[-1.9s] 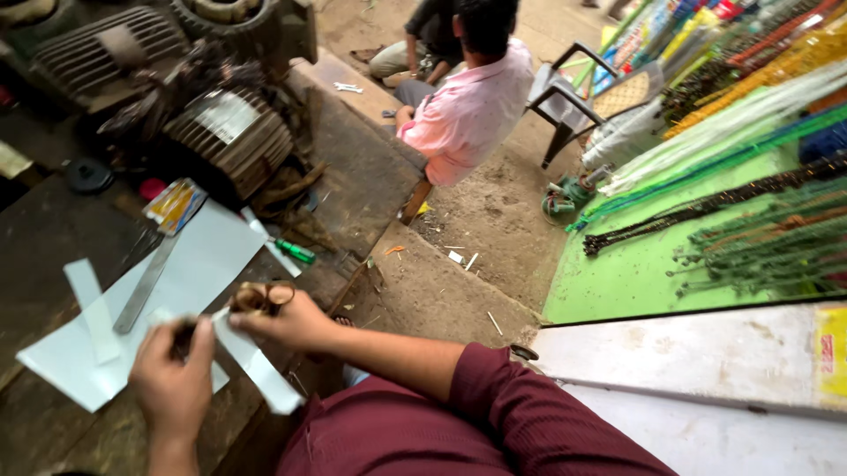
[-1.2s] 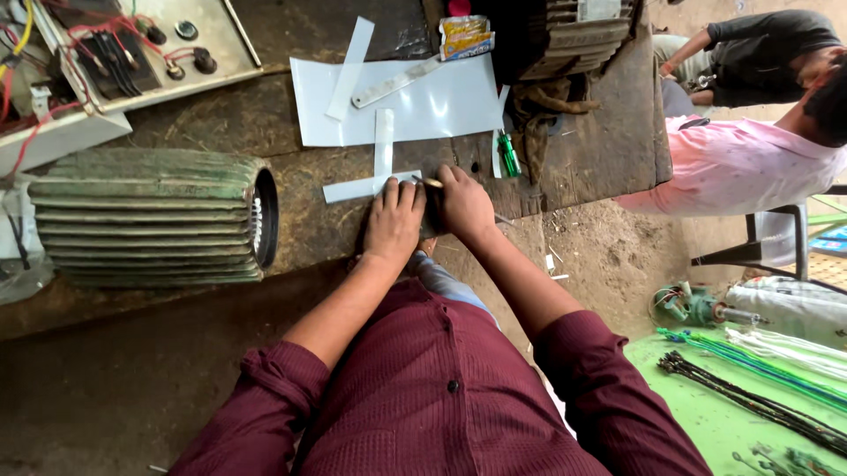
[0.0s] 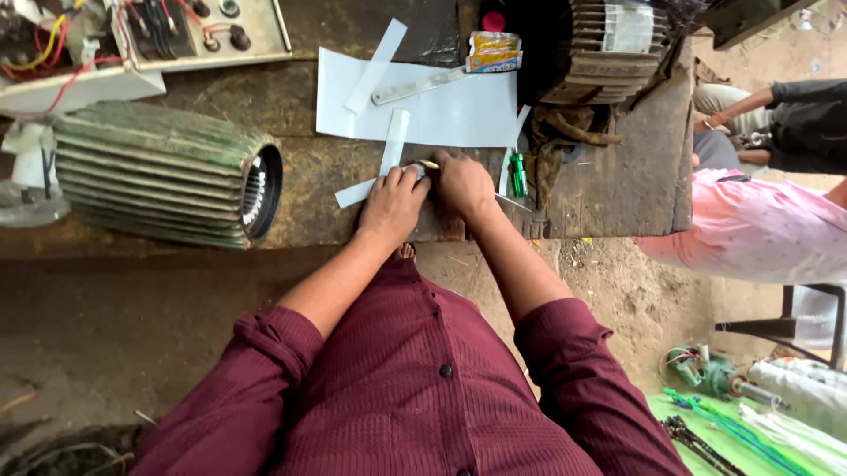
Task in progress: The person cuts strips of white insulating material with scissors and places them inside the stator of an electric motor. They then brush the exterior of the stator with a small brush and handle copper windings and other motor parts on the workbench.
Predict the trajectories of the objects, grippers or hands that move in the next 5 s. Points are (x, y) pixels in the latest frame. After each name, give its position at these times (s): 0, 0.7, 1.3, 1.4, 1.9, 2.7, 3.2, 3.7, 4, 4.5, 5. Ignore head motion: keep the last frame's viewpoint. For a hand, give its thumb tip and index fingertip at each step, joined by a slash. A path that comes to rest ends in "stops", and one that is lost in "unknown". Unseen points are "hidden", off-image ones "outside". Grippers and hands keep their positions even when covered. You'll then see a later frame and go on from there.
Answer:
green finned motor stator: (167, 175) (167, 175) (167, 175) (167, 175) (160, 168) (214, 156) (206, 156) stops
brass-handled scissors: (434, 169) (448, 146) (464, 159) stops
white insulating strip: (371, 188) (407, 154) (310, 230) (302, 230) (267, 233) (330, 214) (300, 197) (294, 196) (357, 231) (297, 199) (307, 203)
left hand: (422, 192)/(433, 174) (400, 153)/(402, 141) (175, 207)/(157, 207) (84, 184)/(47, 187) (33, 141)/(66, 129) (114, 62)/(130, 100) (198, 114)/(182, 102) (185, 116)/(182, 109) stops
right hand: (432, 161)/(431, 152) (422, 175)/(430, 140) (305, 247)/(309, 217) (293, 252)/(296, 220) (244, 249)/(271, 232) (333, 201)/(354, 198) (306, 209)/(314, 194) (291, 199)/(289, 184) (287, 194)/(286, 187) (289, 203)/(297, 185) (315, 216)/(316, 202)

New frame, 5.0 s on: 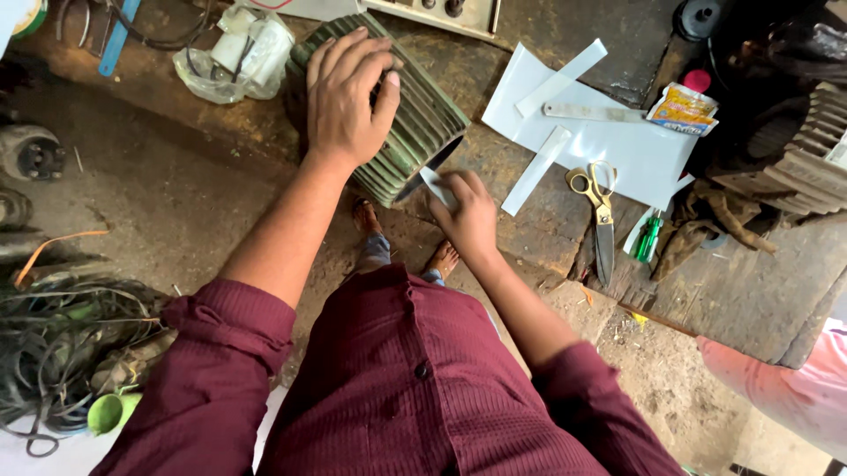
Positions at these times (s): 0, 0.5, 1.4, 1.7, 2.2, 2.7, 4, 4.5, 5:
green finned motor stator: (394, 112) (395, 112) (377, 114) (385, 115) (369, 108) (371, 112) (374, 122) stops
white insulating strip: (561, 78) (561, 78) (561, 78) (561, 78) (561, 78) (561, 78) (551, 72) (479, 233) (527, 248)
left hand: (393, 75)/(391, 64) (392, 73)/(390, 61) (312, 96)/(280, 73) (304, 162)/(312, 157) (321, 147)/(321, 130) (326, 155)/(328, 139) (316, 196)/(312, 181) (507, 253)/(508, 240) (530, 252)/(538, 244)
right hand: (438, 201)/(445, 189) (432, 193)/(437, 184) (461, 160)/(438, 151) (473, 136)/(459, 134) (442, 105)/(440, 103) (439, 109)/(443, 103) (513, 121)/(515, 114) (524, 258)/(528, 250) (592, 223)/(618, 203)

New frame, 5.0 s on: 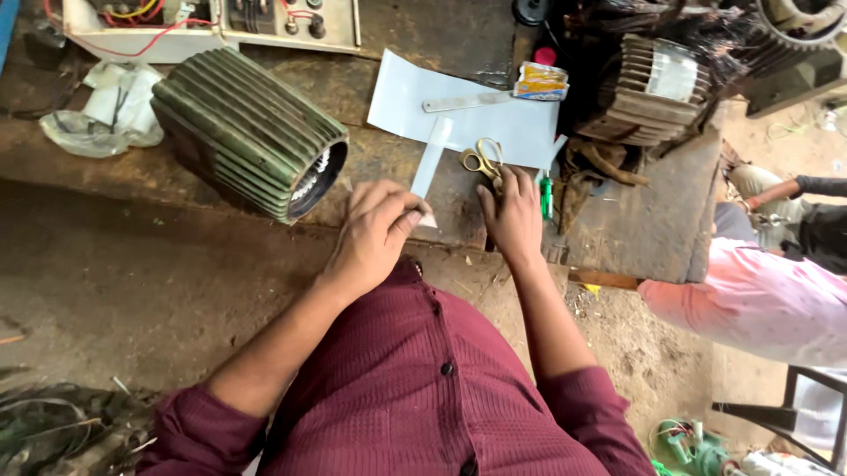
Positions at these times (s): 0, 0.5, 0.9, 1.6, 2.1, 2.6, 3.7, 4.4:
brass-handled scissors: (492, 175) (530, 170) (475, 203) (504, 221) (483, 230) (482, 231) (512, 207) (520, 215)
white insulating strip: (423, 217) (385, 168) (377, 126) (463, 53) (494, 48) (491, 45) (439, 140) (435, 238)
left hand: (420, 216)/(424, 206) (372, 213)/(373, 203) (380, 192)/(361, 159) (453, 149)/(445, 98) (481, 154)/(470, 86) (483, 151)/(472, 80) (397, 171)/(389, 119) (431, 240)/(430, 226)
right hand: (481, 184)/(498, 162) (524, 171)/(535, 158) (491, 237)/(486, 226) (480, 269)/(473, 261) (467, 289)/(456, 272) (462, 283)/(459, 272) (509, 234)/(522, 236) (449, 253)/(453, 238)

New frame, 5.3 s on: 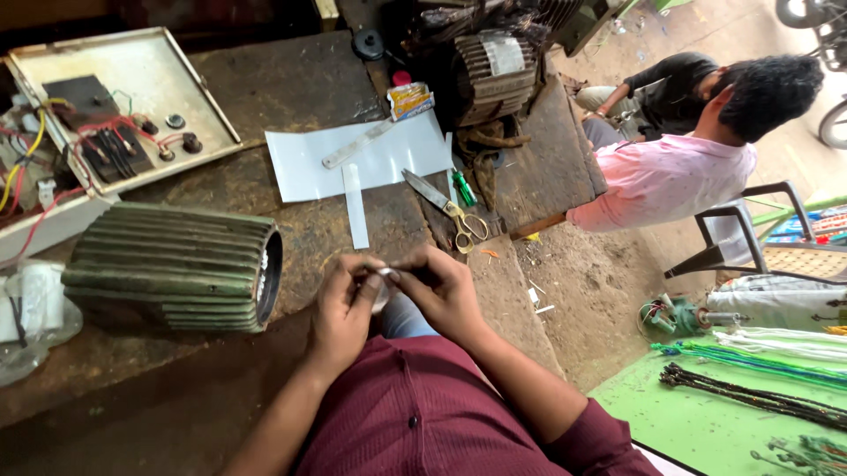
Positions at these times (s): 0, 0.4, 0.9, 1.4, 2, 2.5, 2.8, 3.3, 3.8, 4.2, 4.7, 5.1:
brass-handled scissors: (450, 212) (450, 212) (450, 212) (450, 212) (450, 212) (450, 212) (450, 212) (442, 204) (453, 232) (410, 226) (409, 221) (413, 208)
white insulating strip: (383, 280) (376, 289) (369, 279) (385, 277) (383, 281) (396, 287) (401, 284) (359, 200) (346, 234) stops
left hand: (381, 278)/(379, 267) (375, 282)/(370, 279) (362, 285)/(345, 268) (389, 277)/(387, 263) (381, 278)/(380, 269) (390, 273)/(391, 267) (400, 270)/(396, 266) (400, 219)/(399, 219) (396, 257)/(393, 229) (393, 245)/(395, 222) (398, 249)/(394, 222) (399, 237)/(398, 231)
right hand: (397, 277)/(400, 272) (385, 289)/(389, 279) (399, 281)/(397, 260) (405, 272)/(410, 253) (397, 296)/(396, 281) (404, 274)/(409, 269) (411, 281)/(413, 273) (457, 232)/(441, 209) (443, 224)/(438, 219) (404, 226)/(412, 222) (402, 227)/(404, 217) (398, 216)/(399, 207)

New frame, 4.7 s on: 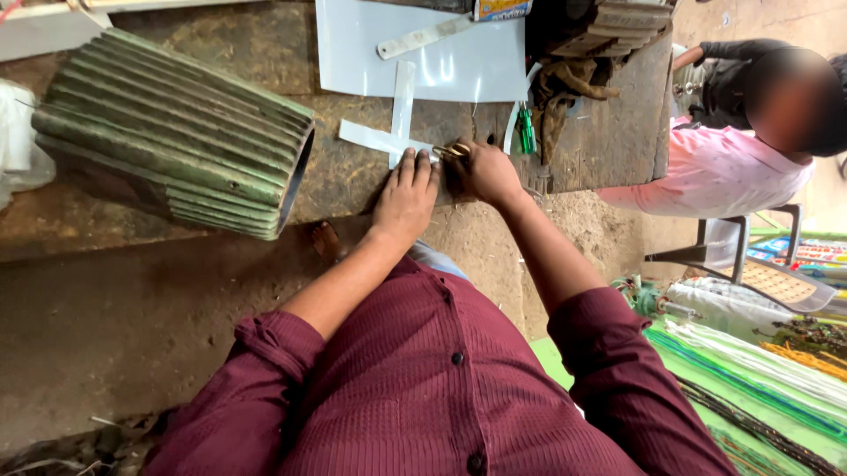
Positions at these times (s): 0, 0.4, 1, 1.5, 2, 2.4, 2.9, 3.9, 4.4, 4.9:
green finned motor stator: (175, 135) (175, 135) (175, 135) (175, 135) (175, 135) (175, 135) (175, 135) (175, 135) (197, 133) (200, 134)
brass-handled scissors: (454, 152) (465, 139) (498, 159) (506, 180) (455, 145) (447, 141) (450, 129) (470, 130) stops
white insulating strip: (384, 141) (383, 140) (462, 180) (464, 196) (383, 132) (379, 129) (380, 130) (412, 200) (346, 172) (374, 189)
left hand: (436, 182)/(440, 149) (442, 169)/(443, 162) (477, 242)/(470, 234) (458, 160)/(454, 159) (433, 171)/(436, 151) (428, 174)/(435, 143) (435, 167)/(440, 152) (384, 188)/(378, 180) (227, 100)/(214, 74) (223, 110)/(215, 80)
right hand: (445, 156)/(450, 144) (446, 143)/(448, 132) (469, 150)/(471, 143) (471, 172)/(473, 163) (442, 144)/(454, 128) (433, 139)/(433, 122) (430, 125)/(447, 117) (405, 210)/(407, 182) (339, 180)/(337, 160) (292, 165)/(291, 155)

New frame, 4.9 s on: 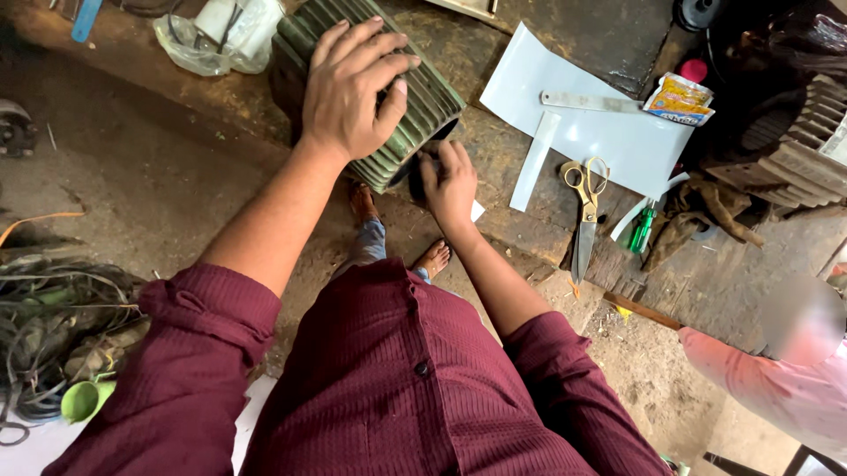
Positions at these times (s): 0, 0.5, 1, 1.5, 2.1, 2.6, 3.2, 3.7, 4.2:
green finned motor stator: (373, 95) (372, 94) (372, 88) (374, 89) (382, 94) (416, 109) (437, 131) (421, 140) (353, 98)
white insulating strip: (475, 210) (430, 159) (425, 155) hidden hidden hidden hidden hidden hidden
left hand: (402, 82)/(409, 60) (399, 79)/(407, 58) (399, 81)/(408, 59) (403, 80)/(408, 60) (289, 53)/(275, 33) (278, 97)/(289, 83) (319, 129)/(329, 115) (312, 144)/(335, 94) (288, 59)/(285, 40)
right hand: (422, 156)/(425, 148) (430, 173)/(438, 167) (430, 172)/(434, 162) (417, 162)/(425, 154) (452, 167)/(440, 156) (487, 130)/(485, 120) (488, 125)/(482, 121) (488, 145)/(478, 142) (495, 214)/(521, 196)

